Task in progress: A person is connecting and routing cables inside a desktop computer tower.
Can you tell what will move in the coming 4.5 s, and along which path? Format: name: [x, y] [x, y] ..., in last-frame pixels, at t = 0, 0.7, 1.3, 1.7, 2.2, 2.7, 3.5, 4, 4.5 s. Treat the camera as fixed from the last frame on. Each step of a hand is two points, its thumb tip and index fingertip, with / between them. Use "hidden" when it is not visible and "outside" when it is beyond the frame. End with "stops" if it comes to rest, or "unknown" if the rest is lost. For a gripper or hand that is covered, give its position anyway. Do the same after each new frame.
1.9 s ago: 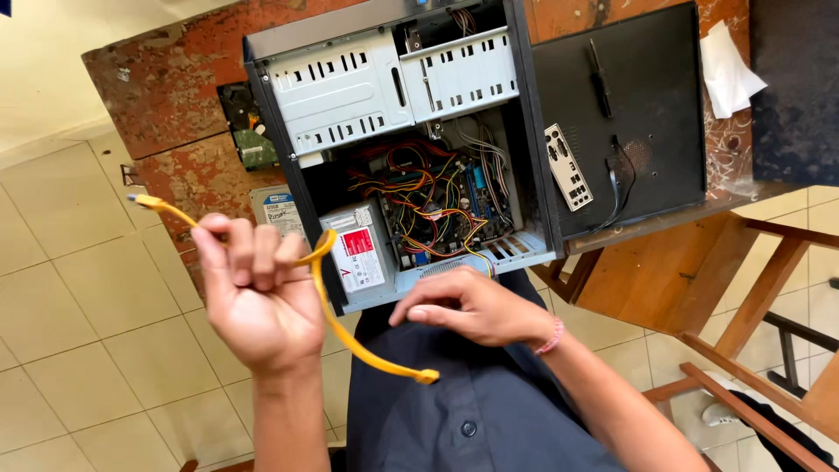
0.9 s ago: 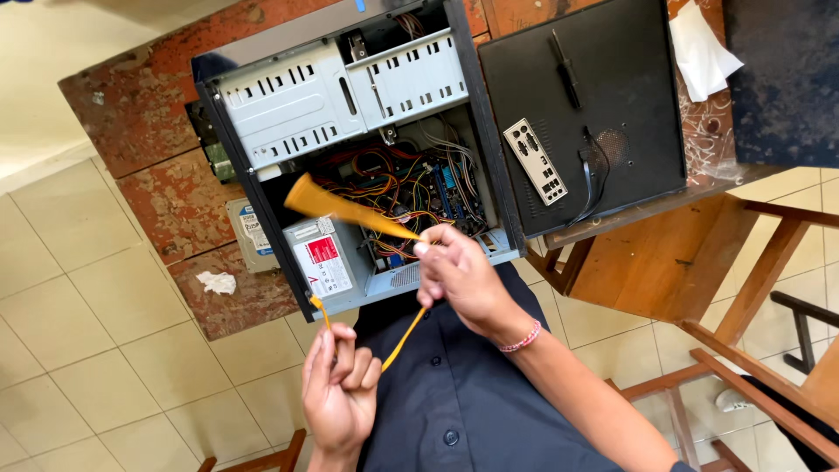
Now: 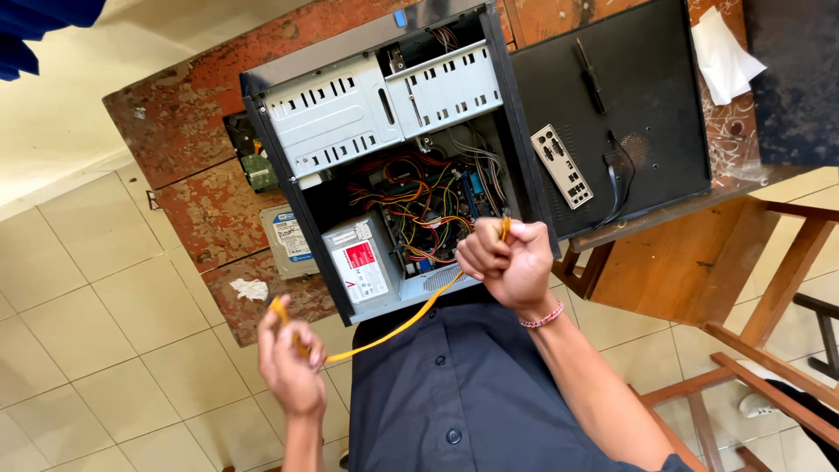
yellow SATA cable: [397, 330] [405, 282] [424, 306] [395, 329] [384, 332] [400, 311] [440, 348] [547, 424] [584, 379]
left hand: [283, 326]/[293, 302] [445, 265]/[452, 256] [431, 252]/[442, 244] [380, 282]/[393, 274] [269, 311]/[316, 322] [218, 281]/[262, 292] [369, 236]/[386, 235] [424, 189]/[391, 162] [423, 203]/[395, 155]
right hand: [511, 226]/[507, 251] [464, 264]/[472, 286] [440, 254]/[446, 263] [469, 232]/[466, 245] [478, 226]/[473, 239] [581, 260]/[556, 267] [532, 224]/[517, 243] [699, 247]/[674, 265] [567, 239]/[569, 264]

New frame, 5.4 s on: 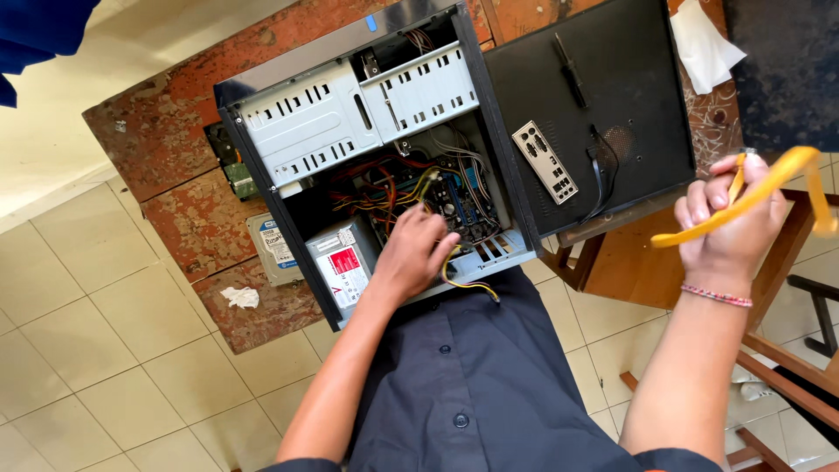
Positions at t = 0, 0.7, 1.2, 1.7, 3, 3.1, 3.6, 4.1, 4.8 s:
yellow SATA cable: [773, 181] [598, 68] [551, 62] [567, 108] [567, 126] stops
black SATA cable: [603, 197] [603, 197] [603, 197] [603, 197] [536, 339] [512, 319] [377, 329] [349, 295] [343, 341]
bundle of multicolored power supply wires: [393, 197] [305, 242] [303, 220] [317, 207] stops
left hand: [456, 239]/[439, 244] [203, 285]/[253, 268] [243, 261]/[277, 253] [419, 262]/[411, 264] [489, 340]/[490, 318] [431, 323]/[431, 304] [218, 297]/[225, 277] [151, 308]/[151, 287] [193, 291]/[194, 271]
right hand: [744, 159]/[721, 192] [647, 91]/[633, 92] [615, 86]/[615, 87] [627, 109]/[628, 93] [497, 334]/[490, 322] [489, 320]/[467, 311] [452, 334]/[436, 335] [502, 324]/[472, 310] [412, 351]/[394, 353]

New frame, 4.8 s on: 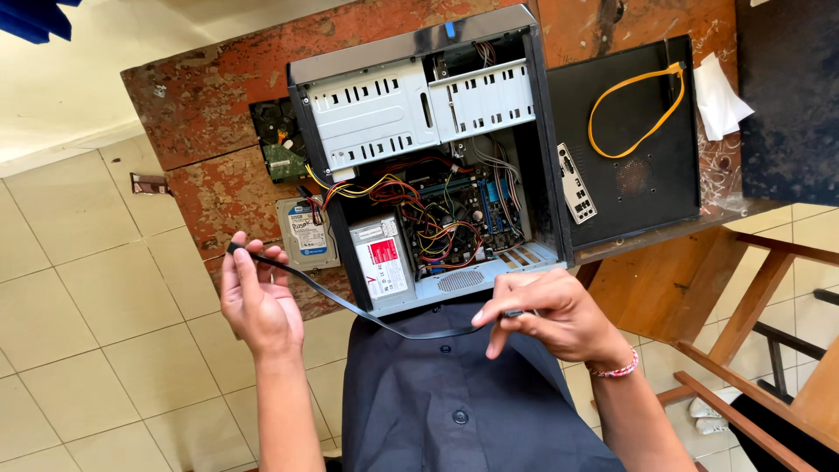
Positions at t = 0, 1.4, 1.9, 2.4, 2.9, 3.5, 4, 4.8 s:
black SATA cable: [380, 323] [484, 355] [511, 352] [605, 343] [584, 315] [624, 301] [664, 342] [568, 329]
bundle of multicolored power supply wires: [361, 190] [361, 190] [361, 190] [361, 190] [361, 190] [362, 186] [358, 197] [407, 208]
left hand: [238, 254]/[238, 236] [369, 268]/[357, 244] [398, 278]/[395, 260] [462, 320]/[458, 308] [453, 298]/[448, 282] [344, 181]/[290, 174] [339, 200]/[319, 210] [481, 242]/[482, 220]
right hand: [499, 321]/[475, 324] [588, 241]/[574, 218] [565, 241]/[573, 220] [548, 231]/[553, 221] [523, 213]/[524, 210] [549, 241]/[550, 238] [571, 292]/[571, 281] [531, 265]/[541, 275]

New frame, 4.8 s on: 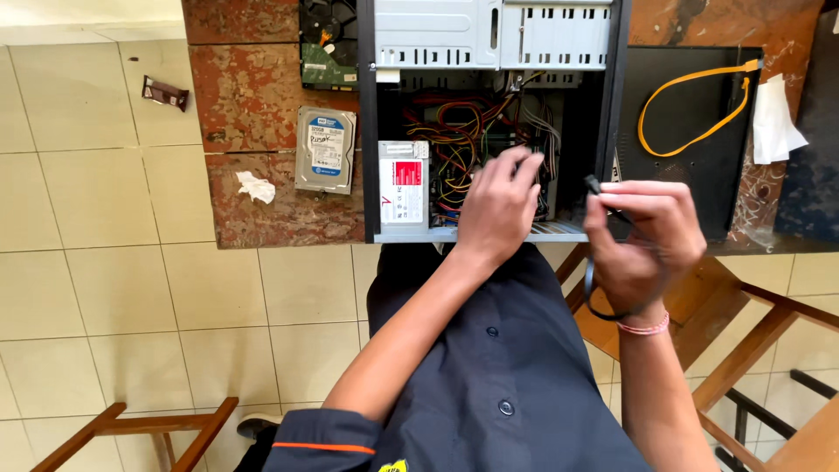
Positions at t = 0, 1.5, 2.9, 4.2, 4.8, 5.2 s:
black SATA cable: [593, 304] [498, 206] [490, 99] [481, 106] [465, 122] [457, 126]
bundle of multicolored power supply wires: [456, 131] [489, 108] stops
left hand: [526, 185]/[535, 158] [423, 233]/[411, 209] [363, 81]/[358, 64] [397, 58]/[367, 33] [399, 74]/[367, 39] [401, 72]/[369, 37]
right hand: [597, 191]/[607, 202] [426, 231]/[426, 220] [406, 116]/[411, 115] [402, 120]/[401, 113] stops

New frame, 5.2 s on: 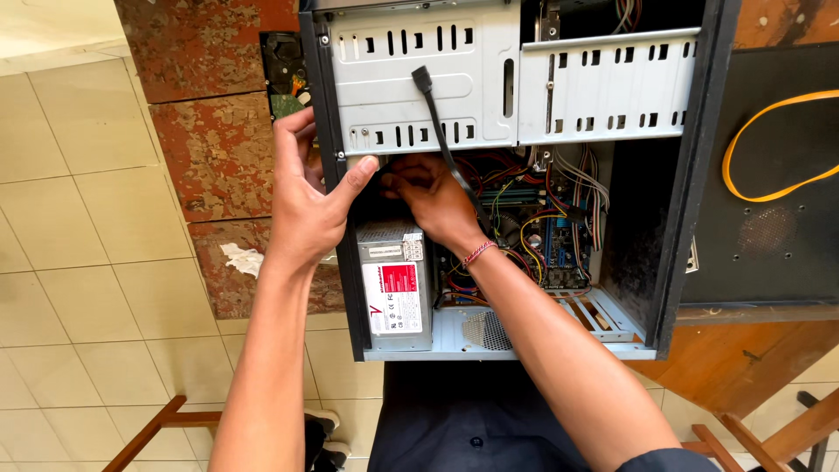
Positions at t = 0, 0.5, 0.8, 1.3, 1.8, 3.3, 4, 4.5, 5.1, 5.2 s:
black SATA cable: [463, 181] [460, 188] [465, 187] [471, 179] [474, 176] [503, 313] [529, 276] [480, 252] [472, 256] [471, 256]
left hand: [370, 157]/[321, 111] [369, 158]/[320, 111] [369, 161]/[318, 113] [365, 157]/[316, 112] [367, 156]/[323, 115] [424, 206]/[410, 194] [404, 216]/[403, 199] [361, 150]/[294, 93] [371, 159]/[316, 93] [371, 159]/[320, 96]
right hand: [384, 180]/[391, 166] [380, 177]/[386, 166] [382, 179]/[386, 167] [380, 175]/[387, 162] [380, 186]/[391, 179] [425, 204]/[426, 206] [416, 232]/[406, 212] [390, 192]/[389, 190] [385, 181]/[387, 173] [386, 182]/[387, 171]

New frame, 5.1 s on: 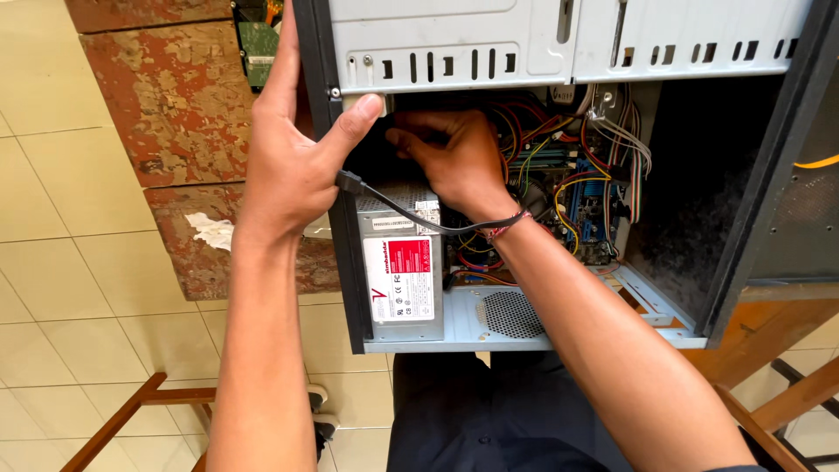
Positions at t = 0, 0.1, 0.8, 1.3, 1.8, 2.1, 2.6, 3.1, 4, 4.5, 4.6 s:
black SATA cable: [492, 226] [489, 226] [490, 221] [491, 224] [487, 216] [485, 218] [492, 209] [490, 214] [579, 346] [435, 218] [417, 213]
bundle of multicolored power supply wires: [527, 135] [527, 135] [527, 135] [527, 135] [527, 135] [527, 135] [527, 135] [527, 135] [527, 135] [517, 168] [491, 136]
left hand: [375, 94]/outside [376, 94]/[303, 0] [375, 96]/[314, 3] [375, 97]/[323, 13] [374, 98]/outside [376, 95]/outside [372, 93]/outside [372, 92]/outside [572, 322]/[666, 287] [318, 210]/[401, 180] [283, 213]/[377, 159]
right hand: [387, 132]/[388, 123] [388, 134]/[389, 121] [388, 135]/[388, 124] [386, 131]/[386, 123] [386, 124]/[386, 136] [390, 126]/[384, 122] [383, 127]/[384, 142] [385, 123]/[389, 139] [542, 329]/[540, 306] [567, 232]/[561, 198] [509, 176]/[509, 132]

